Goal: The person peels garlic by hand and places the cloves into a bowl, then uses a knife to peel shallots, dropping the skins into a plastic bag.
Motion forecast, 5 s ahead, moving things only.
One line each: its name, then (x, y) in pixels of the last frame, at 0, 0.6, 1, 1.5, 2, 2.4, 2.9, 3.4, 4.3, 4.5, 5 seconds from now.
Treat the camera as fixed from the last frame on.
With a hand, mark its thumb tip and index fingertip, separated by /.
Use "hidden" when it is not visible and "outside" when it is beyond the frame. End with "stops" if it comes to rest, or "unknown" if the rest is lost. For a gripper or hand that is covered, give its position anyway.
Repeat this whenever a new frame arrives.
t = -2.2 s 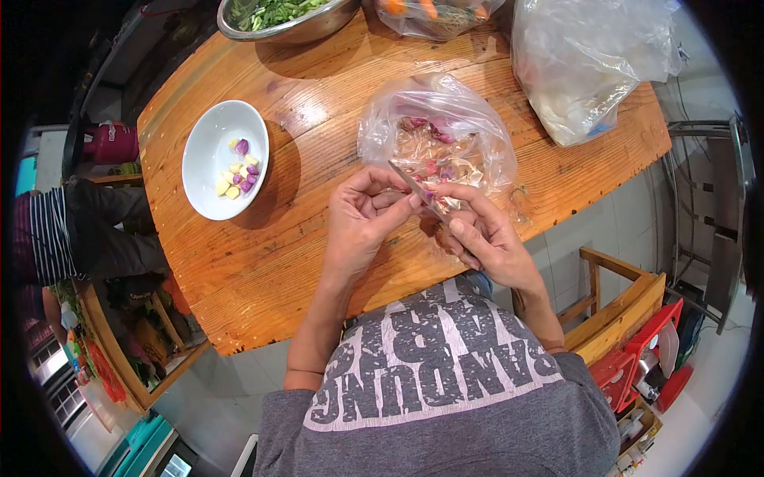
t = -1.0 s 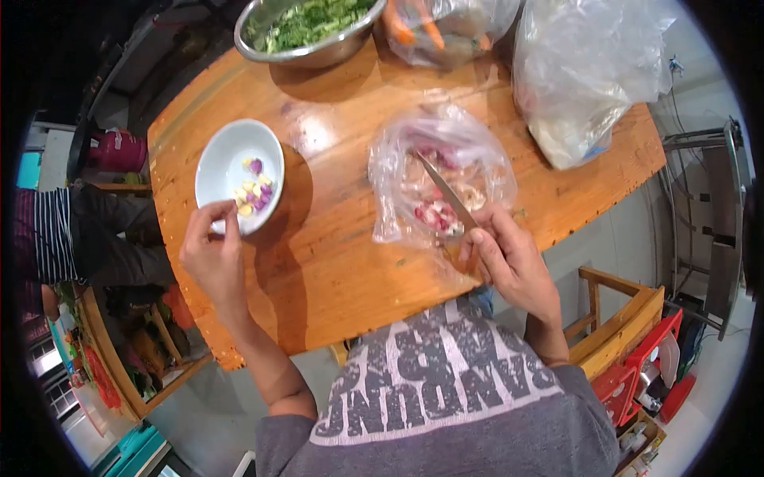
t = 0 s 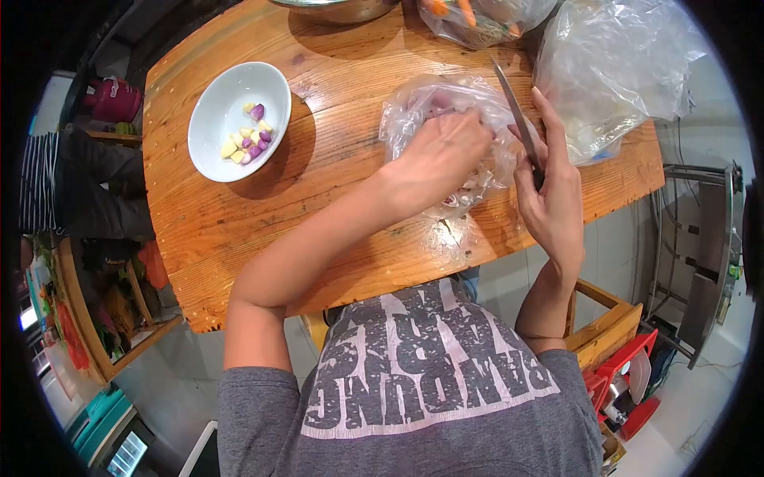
knife with black handle: (521, 124) (530, 110) (522, 105) (518, 170) (533, 190) (462, 195) (450, 200) (452, 194) (464, 195) (477, 189) (477, 203)
small purple shallot: hidden hidden hidden hidden (440, 176) (449, 190) hidden hidden (448, 194) (449, 199) (444, 188)
left hand: (467, 151)/(479, 138) (479, 140)/(480, 128) (439, 110)/(444, 99) (455, 170)/(462, 149) (434, 185)/(428, 176) (441, 187)/(440, 164) (433, 184)/(434, 173) (444, 193)/(446, 191) (446, 202)/(444, 186) (446, 204)/(447, 186) (441, 195)/(438, 178)
right hand: (528, 151)/(547, 91) (529, 136)/(552, 83) (519, 134)/(540, 82) (544, 172)/(509, 153) (549, 213)/(525, 178) (472, 219)/(473, 175) (460, 220)/(456, 183) (464, 215)/(460, 190) (485, 205)/(466, 201) (496, 196)/(472, 195) (488, 200)/(476, 184)

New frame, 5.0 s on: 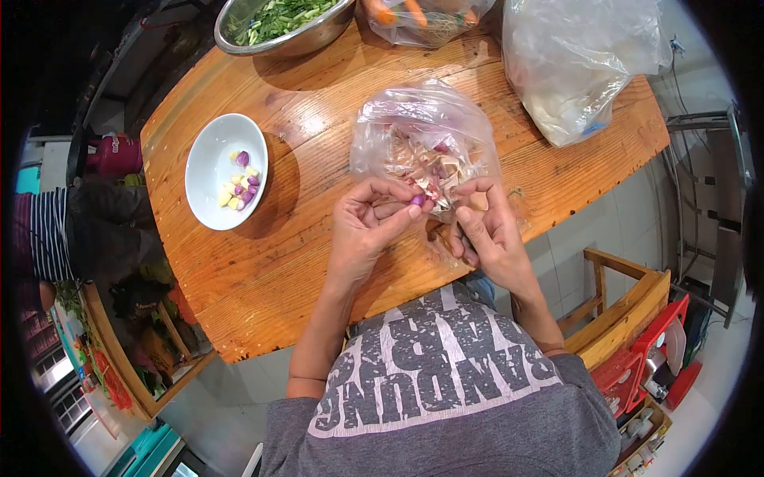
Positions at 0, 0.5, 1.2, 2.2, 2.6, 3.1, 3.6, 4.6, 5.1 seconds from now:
knife with black handle: (455, 210) (428, 213) (469, 195) (436, 208) (442, 206) (466, 200) (431, 223) (459, 194) (444, 211)
small purple shallot: (418, 202) (418, 199) (447, 184) (433, 211) (428, 211) (424, 208) (424, 216) (423, 209) (422, 205)
left hand: (415, 209)/(410, 193) (411, 205)/(408, 191) (421, 198)/(429, 179) (428, 214)/(427, 204) (432, 221)/(429, 200) (424, 219)/(415, 197) (415, 217)/(407, 210) (419, 221)/(421, 198) (412, 209)/(414, 193)
right hand: (464, 206)/(452, 190) (446, 230)/(429, 196) (490, 204)/(458, 181) (453, 225)/(445, 207) (467, 210)/(446, 214) (488, 203)/(460, 175) (455, 241)/(432, 210) (475, 206)/(450, 191) (468, 216)/(436, 196)

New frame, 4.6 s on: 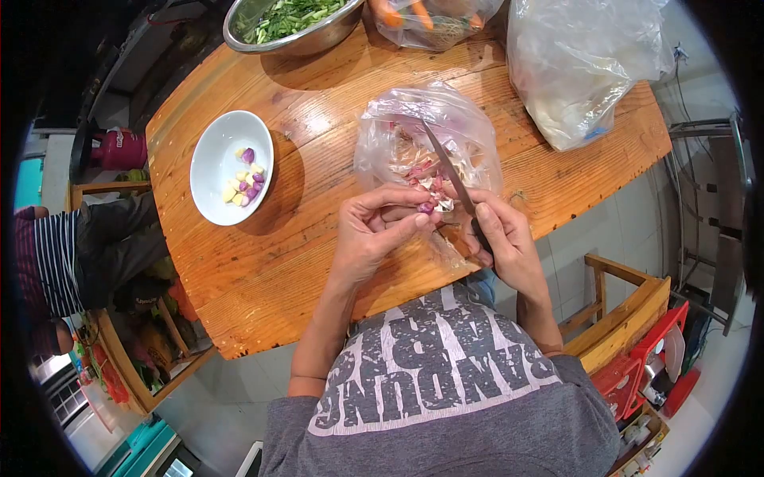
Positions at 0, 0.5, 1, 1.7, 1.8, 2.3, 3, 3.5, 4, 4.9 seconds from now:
knife with black handle: (462, 194) (447, 211) (442, 209) (442, 204) (442, 201) (443, 207) (441, 207) (447, 218) (441, 207) (458, 189)
small purple shallot: (426, 209) (426, 205) (425, 203) (437, 209) (439, 212) (434, 207) (432, 207) (429, 204) (432, 210) (391, 211)
left hand: (422, 220)/(424, 197) (416, 209)/(417, 193) (415, 208)/(417, 194) (427, 216)/(431, 202) (428, 218)/(432, 204) (427, 215)/(428, 200) (427, 216)/(423, 198) (420, 207)/(422, 189) (426, 217)/(424, 197) (381, 210)/(384, 202)
right hand: (478, 207)/(453, 192) (471, 215)/(439, 196) (464, 218)/(436, 195) (463, 219)/(446, 205) (463, 216)/(448, 206) (463, 217)/(443, 202) (462, 220)/(438, 200) (457, 222)/(438, 197) (463, 225)/(439, 203) (470, 216)/(459, 182)

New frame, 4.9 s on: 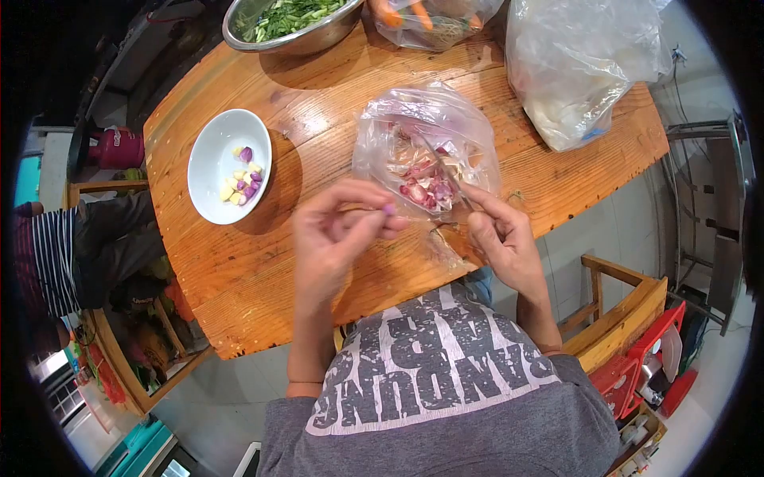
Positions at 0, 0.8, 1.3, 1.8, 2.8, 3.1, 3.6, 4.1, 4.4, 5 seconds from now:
knife with black handle: (456, 188) (492, 67) (451, 73) (461, 86) (470, 74) (465, 80) (508, 180) (473, 195) (493, 183) (466, 192)
clear plastic bag of shallots and skins: (426, 149) (424, 150) (409, 147) (408, 148) (417, 142) (417, 141) (417, 150) stops
small purple shallot: hidden hidden hidden hidden hidden hidden (416, 195) (442, 216) (450, 202) (439, 202)
left hand: (379, 209)/(382, 201) (398, 180)/(407, 157) (388, 131)/(396, 108) (390, 160)/(393, 142) (408, 127)/(410, 117) (415, 120)/(415, 105) (408, 201)/(408, 186) (435, 222)/(435, 213) (404, 186)/(407, 176) (431, 199)/(435, 191)
right hand: (468, 215)/(457, 182) (481, 112)/(493, 75) (449, 108)/(454, 62) (455, 134)/(460, 84) (458, 115)/(468, 71) (457, 121)/(464, 76) (483, 219)/(500, 146) (446, 226)/(447, 204) (460, 204)/(463, 198) (451, 209)/(451, 194)

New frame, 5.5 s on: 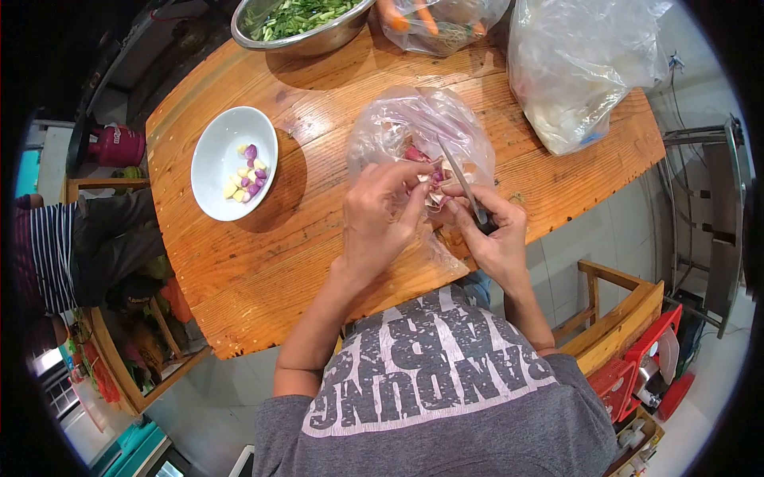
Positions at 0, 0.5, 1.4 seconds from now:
knife with black handle: (466, 188) (467, 190) (443, 207)
right hand: (452, 207)/(450, 187) (454, 207)/(452, 190) (454, 225)/(447, 190)

